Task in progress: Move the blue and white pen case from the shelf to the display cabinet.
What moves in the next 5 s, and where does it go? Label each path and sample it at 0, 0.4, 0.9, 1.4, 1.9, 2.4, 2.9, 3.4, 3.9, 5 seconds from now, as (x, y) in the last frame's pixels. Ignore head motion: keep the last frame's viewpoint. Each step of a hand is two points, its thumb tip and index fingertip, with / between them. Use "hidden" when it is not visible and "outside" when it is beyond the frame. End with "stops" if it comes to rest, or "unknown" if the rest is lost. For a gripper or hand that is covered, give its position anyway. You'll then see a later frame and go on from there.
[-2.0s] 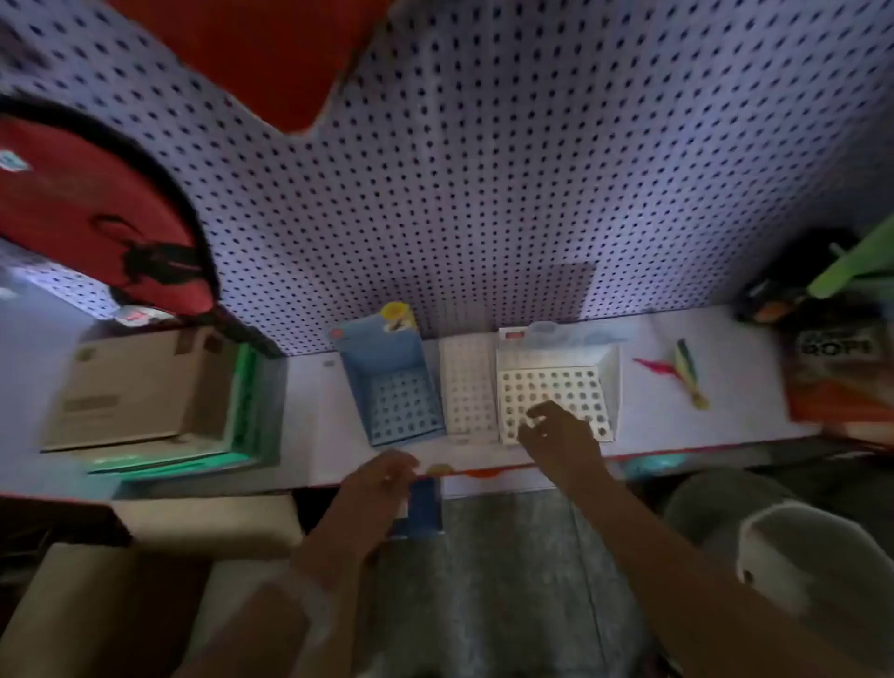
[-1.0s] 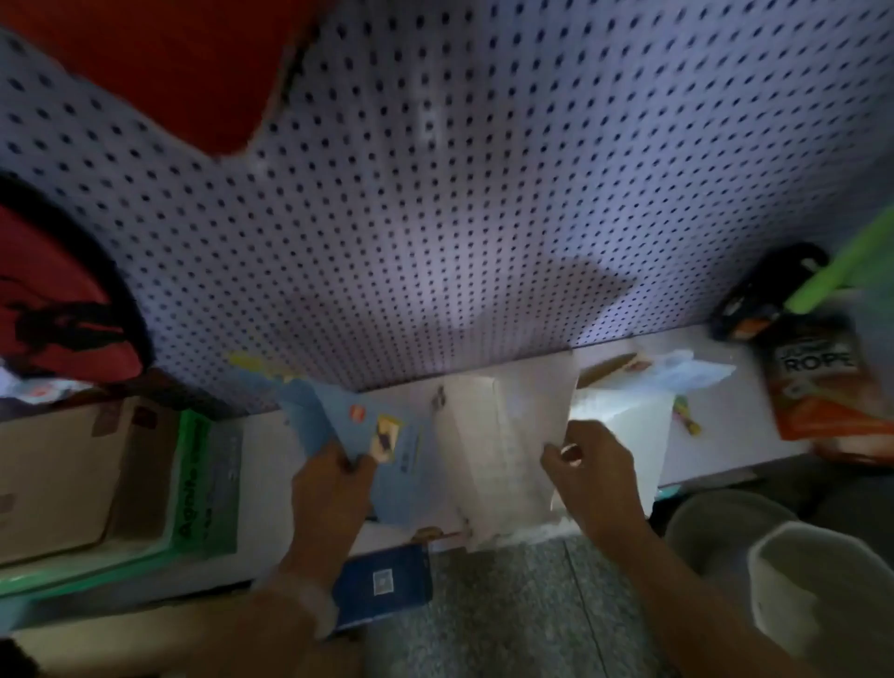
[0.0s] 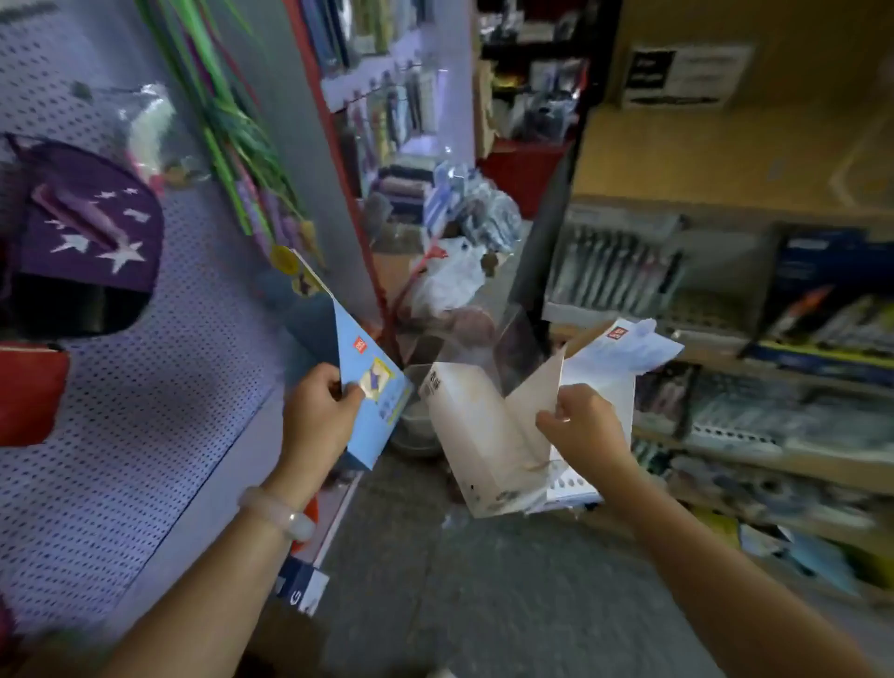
blue pen display case: (346, 366) (816, 449) outside hidden hidden hidden hidden hidden hidden outside
white pen display case: (594, 405) outside hidden hidden hidden hidden hidden hidden hidden outside
clear plastic pen holder: (482, 433) outside outside hidden hidden hidden hidden hidden hidden outside
left hand: (350, 377)/(344, 389) (783, 461)/(777, 475) outside unknown
right hand: (540, 409)/(550, 427) outside outside unknown

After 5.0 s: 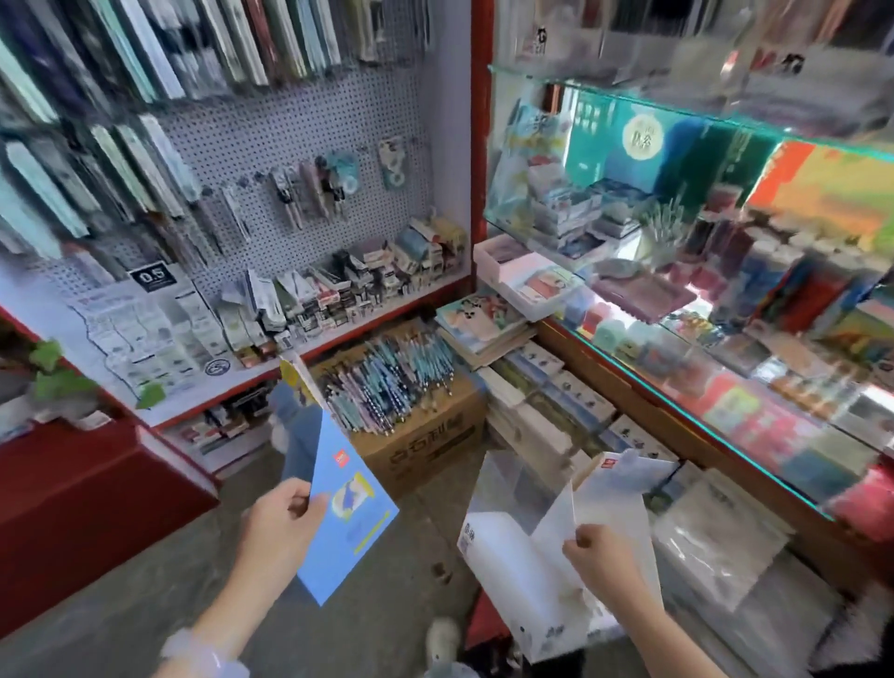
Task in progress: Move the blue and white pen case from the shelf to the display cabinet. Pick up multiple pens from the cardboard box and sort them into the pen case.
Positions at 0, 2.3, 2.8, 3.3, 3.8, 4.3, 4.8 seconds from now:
blue pen display case: (328, 482) (518, 362) stops
white pen display case: (608, 538) (589, 403) hidden hidden hidden hidden hidden
clear plastic pen holder: (517, 573) (554, 385) hidden hidden hidden hidden hidden
right hand: (571, 549)/(586, 559) (554, 393)/(571, 397) (431, 337)/(427, 335) (396, 336)/(396, 336) (410, 375)/(408, 371) (400, 422)/(392, 419) (426, 351)/(428, 339)

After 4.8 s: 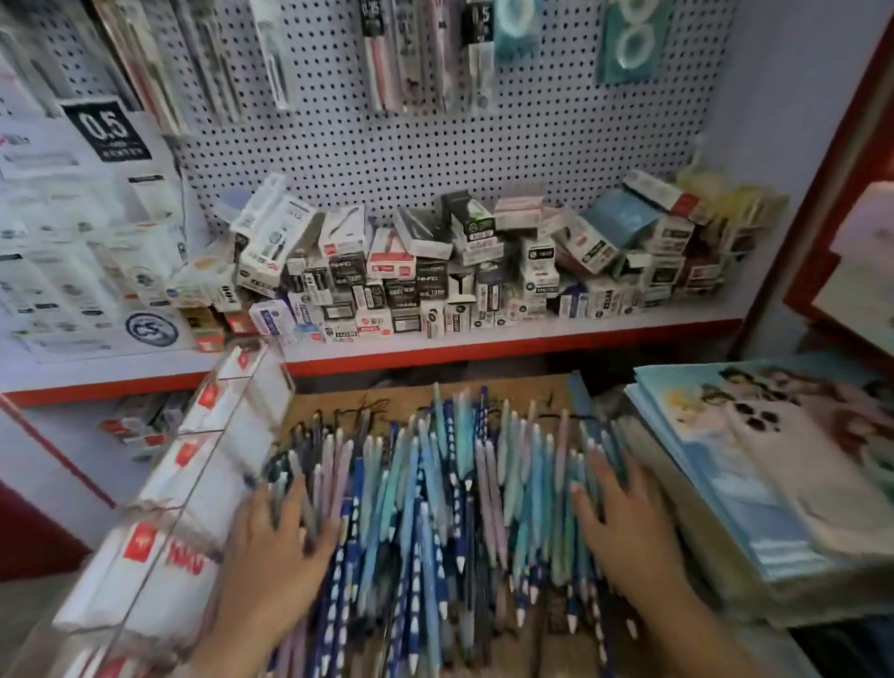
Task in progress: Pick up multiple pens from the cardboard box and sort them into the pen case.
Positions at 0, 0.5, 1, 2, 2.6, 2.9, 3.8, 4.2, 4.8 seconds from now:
pile of assorted pens: (440, 517) (432, 537) (436, 530) (434, 531) (435, 526) (434, 526) (433, 532) stops
left hand: (333, 507)/(295, 468) (343, 519)/(314, 470) (389, 518)/(362, 468) (342, 474)/(312, 448) (365, 474)/(341, 437) (384, 475)/(363, 442) (375, 467)/(360, 430) (337, 478)/(322, 447) (381, 508)/(359, 463)
right hand: (572, 479)/(589, 442) (557, 499)/(573, 453) (506, 503)/(520, 451) (520, 449)/(526, 414) (505, 474)/(506, 430) (498, 471)/(497, 430) (405, 439)/(416, 419) (502, 436)/(500, 404) (510, 487)/(523, 451)

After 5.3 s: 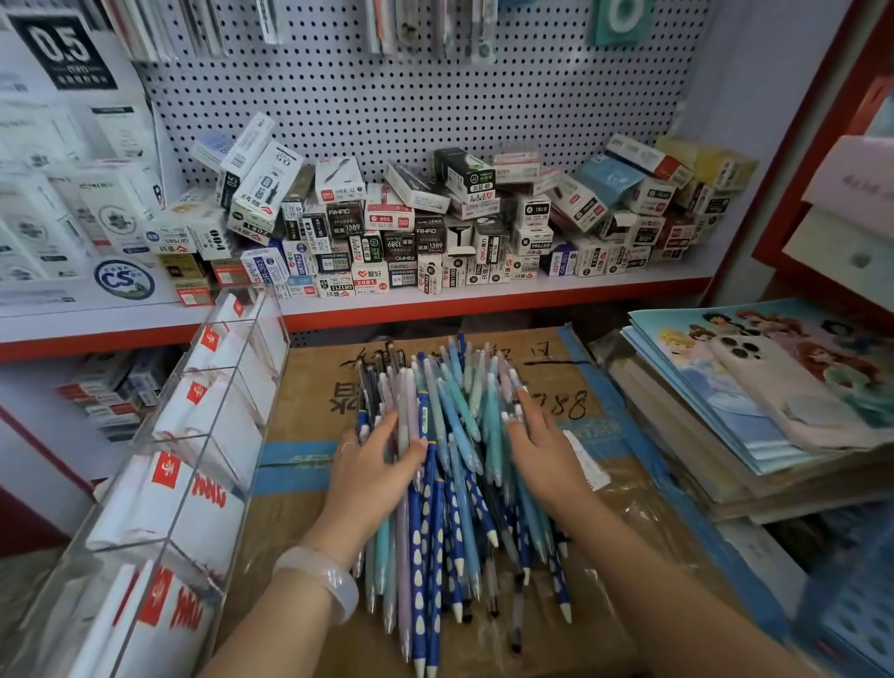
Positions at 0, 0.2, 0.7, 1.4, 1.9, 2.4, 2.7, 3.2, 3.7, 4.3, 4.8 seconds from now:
pile of assorted pens: (450, 475) (451, 472) (427, 496) (444, 502) (449, 497) outside stops
handful of blue and pastel pens: hidden hidden hidden (345, 490) (338, 460) (392, 454) (530, 462) (879, 563) outside outside outside
left hand: (424, 434)/(395, 397) (412, 430)/(383, 392) (336, 451)/(311, 429) (384, 505)/(328, 479) (334, 493)/(323, 490) (419, 474)/(416, 476) (539, 485)/(531, 477) outside outside outside outside
right hand: (509, 415)/(515, 380) (514, 412)/(524, 377) (515, 422)/(521, 388) (546, 432)/(556, 397) (562, 432)/(567, 399) (498, 451)/(482, 465) (530, 471)/(548, 503) outside outside outside outside

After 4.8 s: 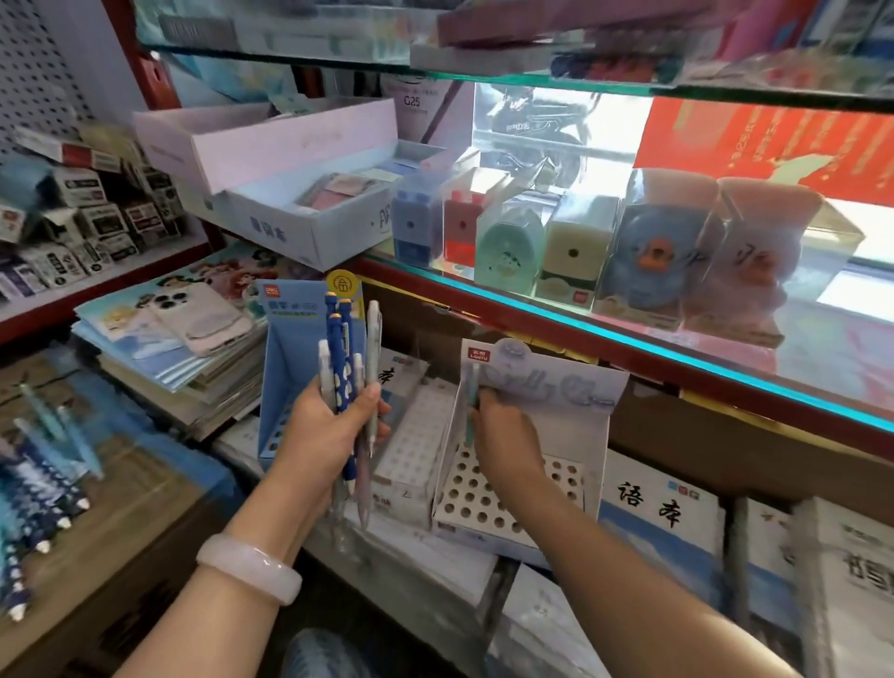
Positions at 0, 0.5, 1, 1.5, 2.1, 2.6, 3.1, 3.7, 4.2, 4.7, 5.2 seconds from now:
handful of blue and pastel pens: (349, 391) (350, 394) (382, 418) (349, 420) (367, 415) (380, 427) (397, 431) (379, 430) (404, 430) (421, 443) (418, 445)
pale grey pen: (373, 363) (375, 372) (416, 391) (537, 380) (505, 415) (508, 422) stops
pale pink pen: hidden hidden hidden hidden hidden (404, 450) (423, 471) (552, 424) (539, 426) stops
pale pink pen: hidden hidden hidden hidden hidden hidden (417, 414) (398, 411) (432, 403) (458, 429) (585, 417)
grey pen with white top: hidden hidden hidden hidden hidden (360, 420) (385, 433) (372, 431) (393, 428) (407, 445) (409, 447)
left hand: (375, 381)/(373, 380) (379, 389)/(378, 386) (414, 413)/(418, 412) (374, 405)/(377, 415) (390, 397)/(395, 403) (408, 400)/(413, 402) (425, 416)/(430, 415) (403, 407)/(409, 419) (429, 409)/(430, 403) (449, 429)/(459, 424) (441, 430)/(449, 437)
right hand: (475, 407)/(472, 382) (474, 418)/(465, 425) (432, 391)/(426, 402) (530, 378)/(523, 375) (503, 428)/(501, 429) (452, 420)/(446, 431) (418, 476)/(413, 476) (544, 429)/(540, 422) (538, 441)/(533, 450) (456, 433)/(436, 432) (584, 408)/(580, 406)

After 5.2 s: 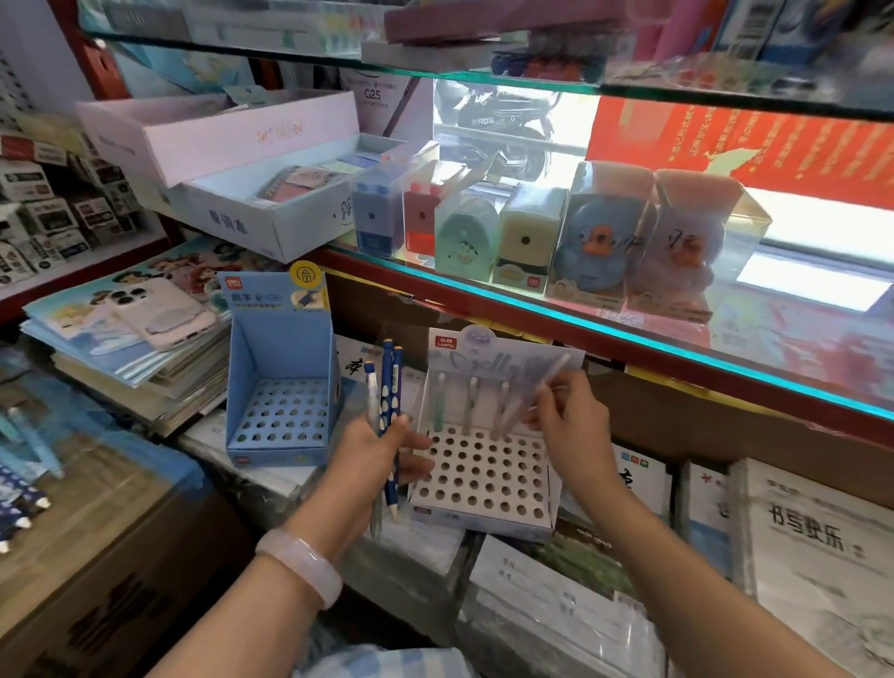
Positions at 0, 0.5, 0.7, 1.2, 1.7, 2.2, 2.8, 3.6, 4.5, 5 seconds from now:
handful of blue and pastel pens: (384, 426) (388, 418) (387, 416) (363, 404) (359, 399) (368, 397) (365, 394) (325, 384) (115, 374) (129, 368)
pale pink pen: (536, 391) (516, 411) (516, 409) stops
grey pen with white top: (373, 426) (377, 418) (384, 419) (385, 424) (458, 415) (496, 398) (488, 401) stops
dark blue spotted pen: hidden hidden hidden hidden hidden hidden hidden hidden (269, 330) (254, 352)
left hand: (405, 412)/(414, 417) (385, 375)/(415, 412) (373, 379)/(416, 408) (371, 379)/(395, 405) (371, 397)/(378, 426) (379, 394)/(382, 424) (379, 395)/(382, 425) (314, 383)/(346, 414) (123, 378)/(156, 400) (137, 371)/(168, 392)
right hand: (539, 385)/(535, 384) (525, 417)/(519, 405) (523, 421)/(519, 415) (383, 425)/(376, 423) (458, 406)/(459, 397) (491, 395)/(496, 397) (494, 405)/(494, 395) (429, 412)/(420, 431) (264, 319)/(274, 309) (247, 343)/(263, 340)

